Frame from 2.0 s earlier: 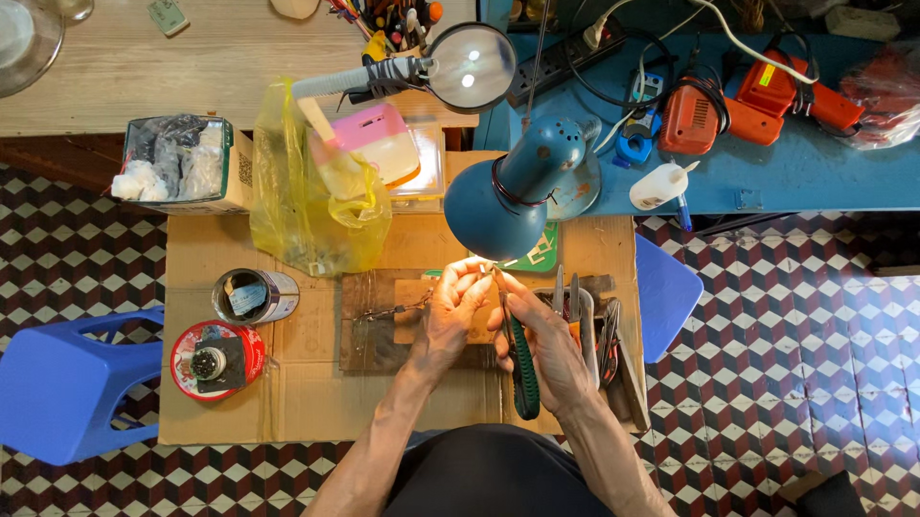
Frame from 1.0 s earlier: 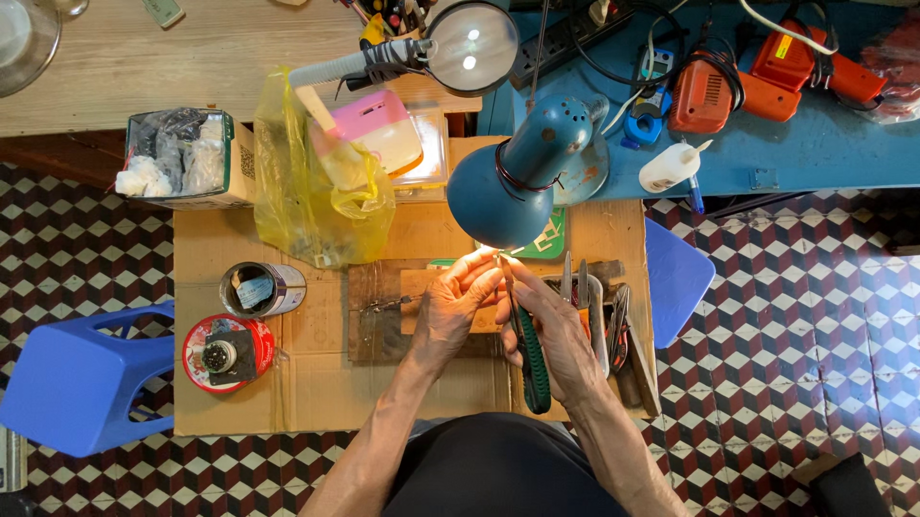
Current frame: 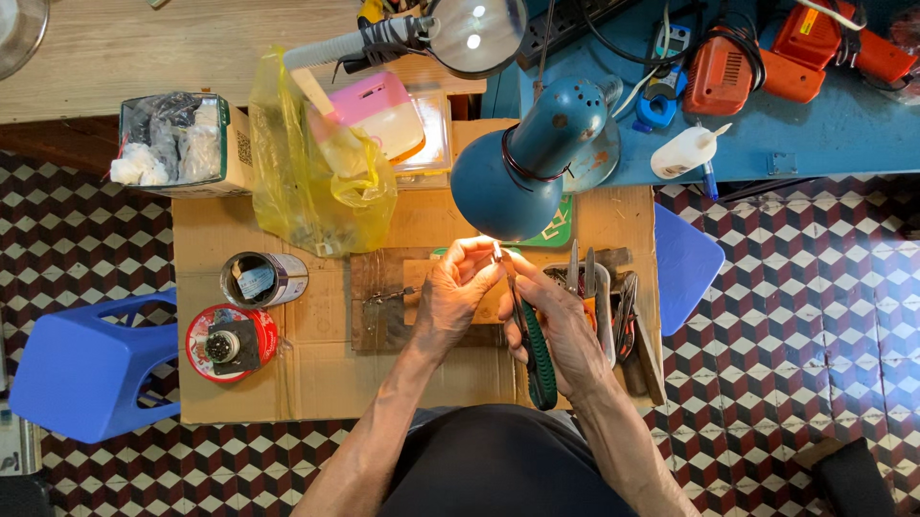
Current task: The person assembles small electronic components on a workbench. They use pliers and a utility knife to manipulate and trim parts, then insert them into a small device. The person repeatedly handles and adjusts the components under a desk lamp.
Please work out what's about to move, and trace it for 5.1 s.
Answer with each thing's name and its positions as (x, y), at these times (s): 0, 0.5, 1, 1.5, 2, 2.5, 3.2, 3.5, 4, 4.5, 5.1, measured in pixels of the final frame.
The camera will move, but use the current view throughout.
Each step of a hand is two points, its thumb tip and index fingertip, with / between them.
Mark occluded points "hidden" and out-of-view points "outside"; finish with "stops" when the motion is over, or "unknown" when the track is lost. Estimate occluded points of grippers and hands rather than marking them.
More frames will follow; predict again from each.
green utility knife: (533, 340) (531, 335) (530, 332) (530, 330) (529, 326) (529, 326) (531, 329) (531, 329) (529, 326) (528, 327) (521, 326)
left hand: (500, 266)/(497, 246) (488, 260)/(499, 246) stops

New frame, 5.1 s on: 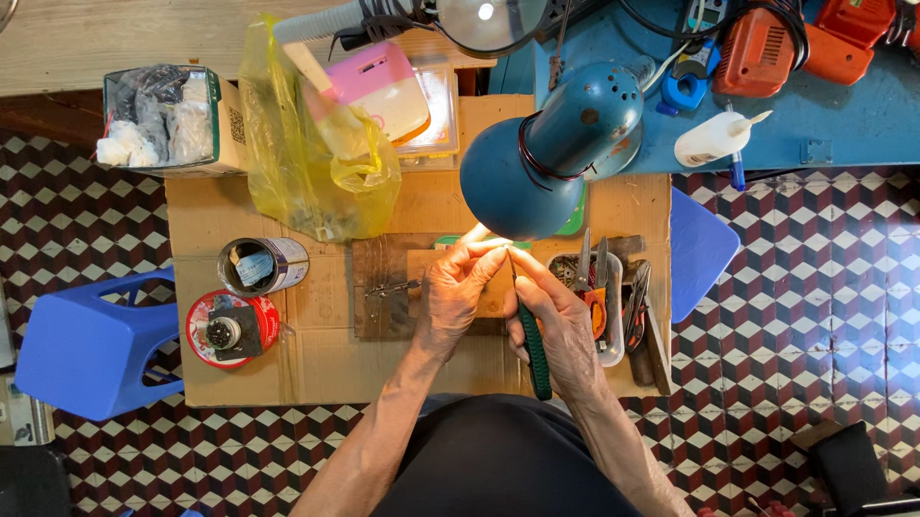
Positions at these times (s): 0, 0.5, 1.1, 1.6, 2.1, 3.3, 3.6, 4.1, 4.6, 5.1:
green utility knife: (530, 330) (528, 329) (532, 331) (541, 340) (541, 344) (515, 320) (515, 321) (512, 321) stops
left hand: (498, 255)/(509, 243) (500, 253)/(508, 240) (494, 246)/(488, 214) (496, 249)/(495, 217) (501, 254)/(501, 220) (487, 243)/(496, 217) (487, 245)/(494, 215) (484, 236)/(495, 205) stops
right hand: (524, 284)/(512, 249) (525, 281)/(511, 247) (532, 280)/(516, 246) (540, 287)/(523, 248) (544, 289)/(523, 258) (506, 273)/(511, 245) (506, 273)/(507, 252) (502, 277)/(500, 249) stops

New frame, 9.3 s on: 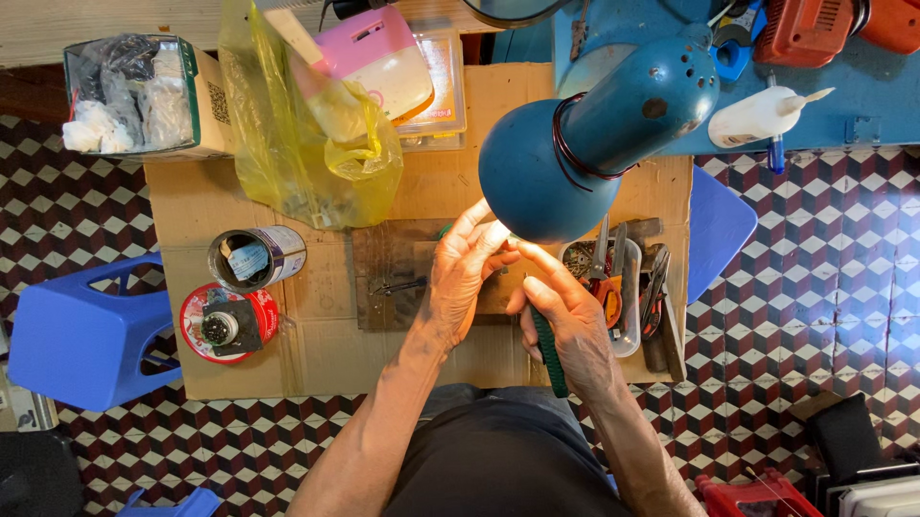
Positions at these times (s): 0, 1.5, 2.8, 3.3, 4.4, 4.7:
left hand: (501, 229)/(502, 196) (508, 245)/(514, 217) stops
right hand: (534, 282)/(520, 243) (543, 252)/(514, 250) (541, 257)/(510, 239) (541, 265)/(518, 233) stops

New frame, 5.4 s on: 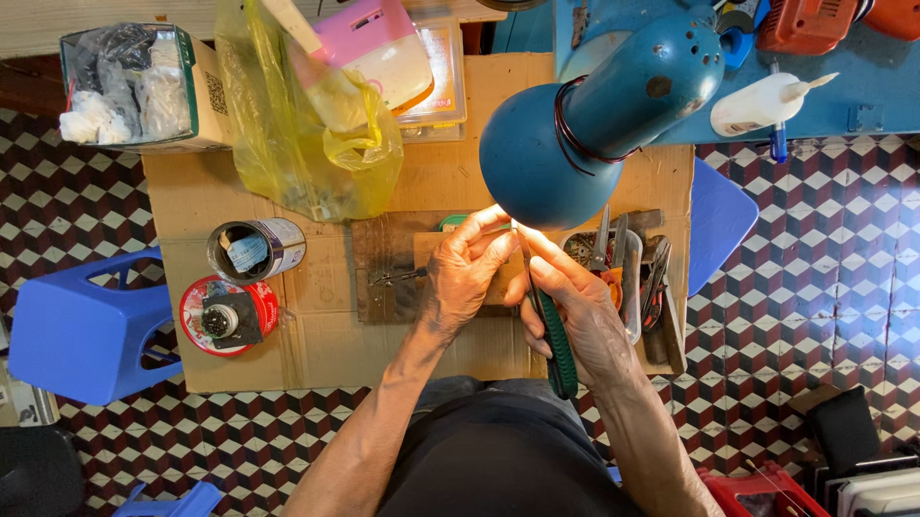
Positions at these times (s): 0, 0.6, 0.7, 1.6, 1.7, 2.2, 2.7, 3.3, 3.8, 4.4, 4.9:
green utility knife: (551, 320) (549, 322) (551, 322) (554, 295) (554, 295) (558, 307) (547, 322) stops
right hand: (544, 262)/(521, 228) (541, 268)/(519, 233) (546, 264)/(522, 230) (528, 225)/(524, 230) (531, 225)/(527, 228) (559, 244)/(532, 255) (543, 257)/(514, 225) stops

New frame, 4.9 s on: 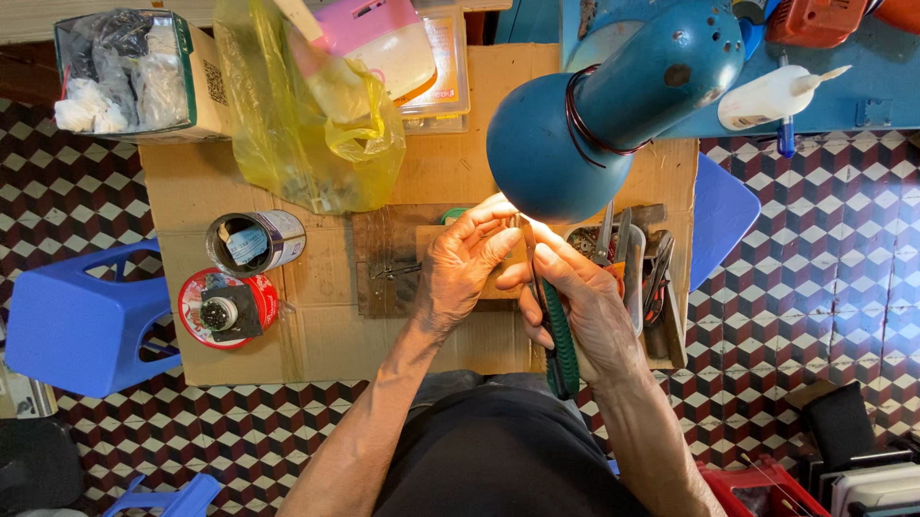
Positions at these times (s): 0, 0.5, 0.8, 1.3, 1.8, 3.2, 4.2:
small white plastic part: (515, 218) (515, 214) (515, 219) (518, 223) (523, 226) stops
left hand: (510, 238)/(516, 209) (514, 242)/(498, 179) (517, 247)/(496, 177) (523, 244)/(505, 180) (526, 240)/(511, 185) stops
right hand: (549, 252)/(524, 219) (553, 261)/(533, 225) (554, 272)/(534, 231) (552, 271)/(532, 231) (556, 269)/(536, 229) stops

